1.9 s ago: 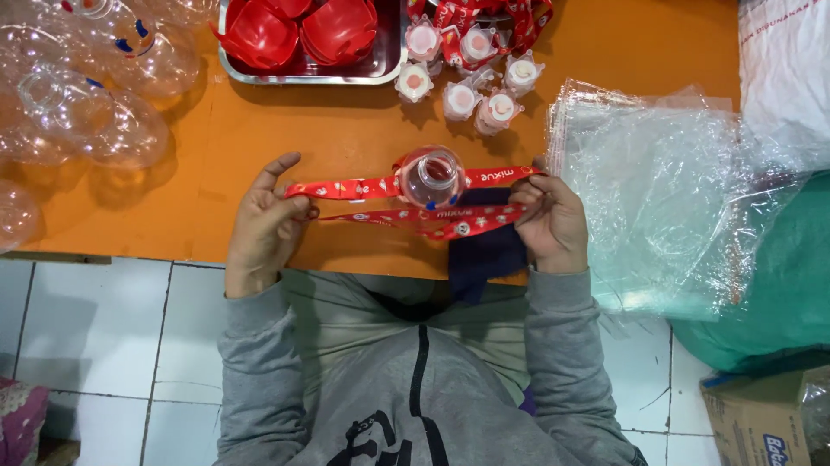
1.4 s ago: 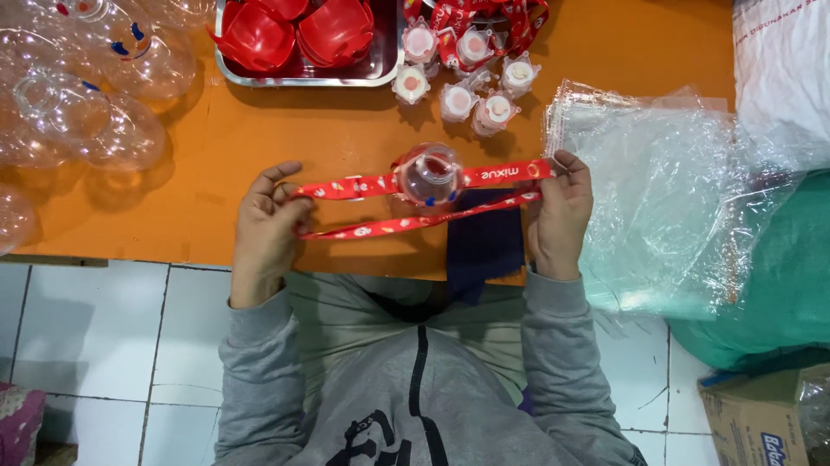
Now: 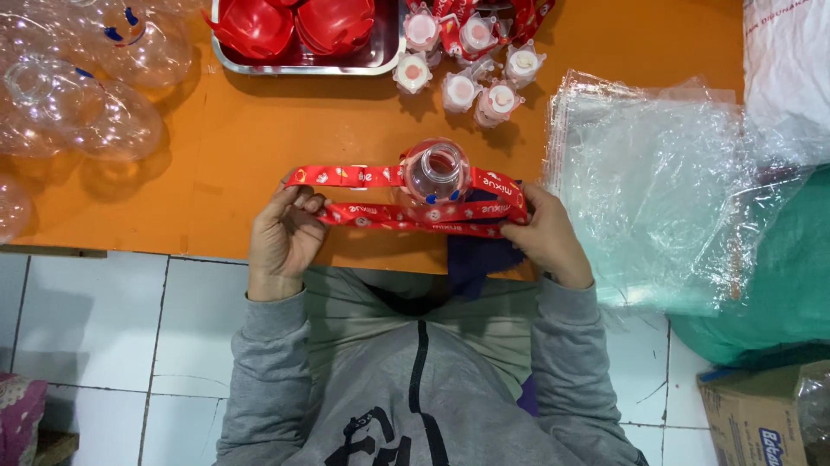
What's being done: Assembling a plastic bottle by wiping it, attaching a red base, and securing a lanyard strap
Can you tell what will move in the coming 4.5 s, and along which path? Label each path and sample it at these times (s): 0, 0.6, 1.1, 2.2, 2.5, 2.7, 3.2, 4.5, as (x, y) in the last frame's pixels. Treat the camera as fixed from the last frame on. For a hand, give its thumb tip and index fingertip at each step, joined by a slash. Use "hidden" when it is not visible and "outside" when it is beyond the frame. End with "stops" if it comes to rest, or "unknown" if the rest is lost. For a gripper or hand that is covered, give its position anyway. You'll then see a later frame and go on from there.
clear plastic bottle with red base: (434, 176) (434, 169) (433, 170) (434, 168) (433, 169) (436, 167) (439, 162) (442, 135)
red printed lanyard strap: (415, 215) (422, 211) (437, 217) (440, 212) (434, 219) (431, 232) (428, 208) (425, 165)
left hand: (294, 188)/(291, 188) (320, 194)/(309, 174) (390, 224)/(384, 207) (363, 220)/(366, 215) (360, 200)/(333, 170) (322, 199)/(318, 186) (321, 184)/(316, 156) (304, 142)/(303, 113)
right hand: (499, 230)/(498, 200) (521, 184)/(530, 184) (514, 207)/(512, 179) (523, 208)/(513, 186) (519, 200)/(527, 160) (527, 194)/(550, 148) (531, 182)/(545, 151) (541, 137)/(544, 120)

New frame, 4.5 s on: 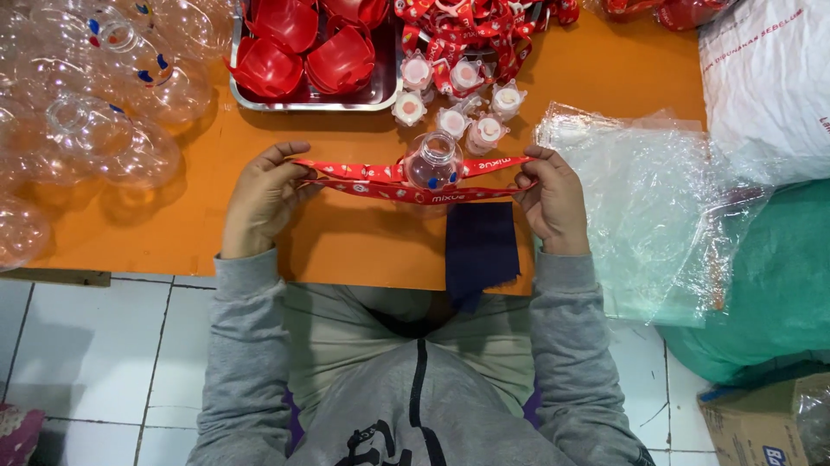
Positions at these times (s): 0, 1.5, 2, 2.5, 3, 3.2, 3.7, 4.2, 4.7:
clear plastic bottle with red base: (434, 166) (425, 167) (430, 207) (434, 231) (430, 231) (437, 234) (435, 219) (440, 197) (443, 195)
red printed lanyard strap: (419, 193) (426, 204) (424, 229) (418, 247) (419, 251) (419, 252) (413, 225) (407, 220) (421, 217)
left hand: (310, 173)/(309, 148) (362, 100)/(416, 138) (373, 135)/(407, 162) (414, 184)/(418, 190) (414, 195)/(431, 170) (418, 203)/(460, 164) (403, 207)/(397, 203) (412, 225)/(389, 235) (417, 229)/(407, 224)
right hand: (524, 167)/(525, 152) (488, 118)/(464, 137) (465, 148)/(449, 177) (437, 188)/(435, 194) (436, 180)/(440, 168) (437, 188)/(438, 172) (457, 194)/(469, 154) (432, 211)/(447, 147) (445, 207)/(478, 183)

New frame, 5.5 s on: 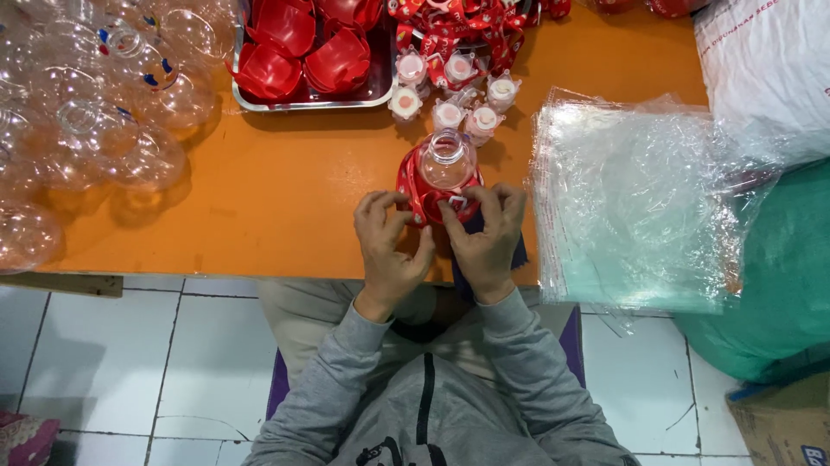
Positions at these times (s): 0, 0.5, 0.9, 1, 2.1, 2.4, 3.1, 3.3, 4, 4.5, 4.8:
clear plastic bottle with red base: (442, 171) (447, 167) (443, 171) (441, 168) (435, 152) (431, 152) (435, 149) (432, 148) (433, 148) (437, 140) (441, 139)
red printed lanyard strap: (428, 202) (437, 202) (436, 204) (434, 202) (432, 189) (428, 189) (433, 186) (430, 184) (428, 183) (429, 175) (436, 169)
left hand: (430, 225)/(417, 224) (405, 212)/(422, 193) (436, 215)/(428, 212) (435, 214)/(429, 212) (414, 189)/(416, 195) (409, 194)/(412, 201) (430, 193)/(427, 189) (424, 187)/(423, 187) (419, 180)/(424, 180) (423, 184)/(390, 147) (437, 167)/(416, 102)
right hand: (443, 202)/(465, 193) (450, 205)/(467, 191) (446, 203)/(462, 200) (450, 201)/(461, 200) (444, 182)/(458, 194) (447, 178)/(457, 194) (446, 173)/(453, 194) (445, 173)/(454, 191) (437, 190)/(446, 198) (444, 202)/(474, 179) (419, 189)/(466, 112)

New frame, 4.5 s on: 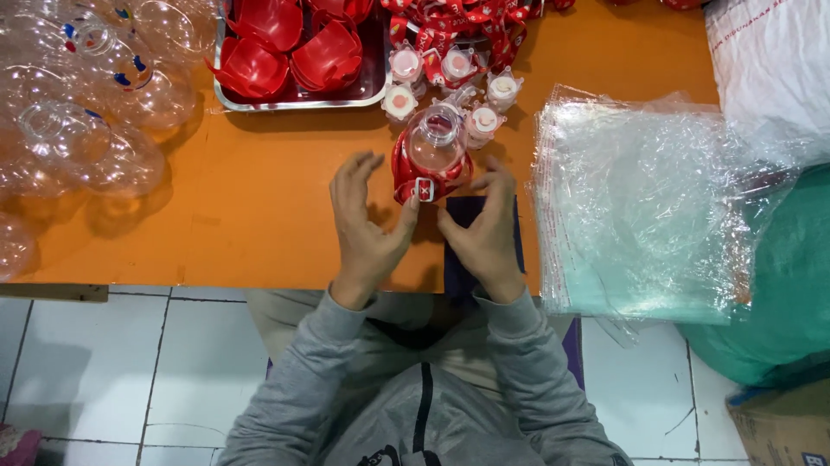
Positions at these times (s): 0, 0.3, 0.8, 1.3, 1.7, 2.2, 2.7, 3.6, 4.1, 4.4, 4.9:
clear plastic bottle with red base: (433, 149) (437, 146) (427, 161) (419, 166) (418, 170) (420, 169) (421, 171) (412, 170) stops
red printed lanyard strap: (424, 186) (431, 179) (421, 194) (416, 199) (416, 205) (420, 205) (418, 203) (410, 201) (414, 204) (405, 203) (397, 203)
white crown-shaped bottle cap: (484, 120) (484, 120) (484, 120) (484, 120) (484, 120) (484, 120) (484, 120) (484, 120) (482, 112) (488, 76) (406, 130)
left hand: (417, 196)/(382, 156) (432, 178)/(410, 106) (453, 211)/(402, 122) (431, 206)/(396, 129) (427, 225)/(361, 126) (425, 216)/(375, 124) (428, 209)/(396, 131) (434, 196)/(390, 132) (446, 185)/(415, 116) stops
right hand: (441, 211)/(473, 188) (414, 199)/(464, 117) (412, 215)/(456, 122) (425, 188)/(437, 131) (446, 185)/(455, 124) (449, 191)/(448, 133) (429, 190)/(435, 136) (469, 143)/(498, 116) (468, 124)/(489, 88) (490, 95)/(500, 59) (410, 147)/(392, 108)

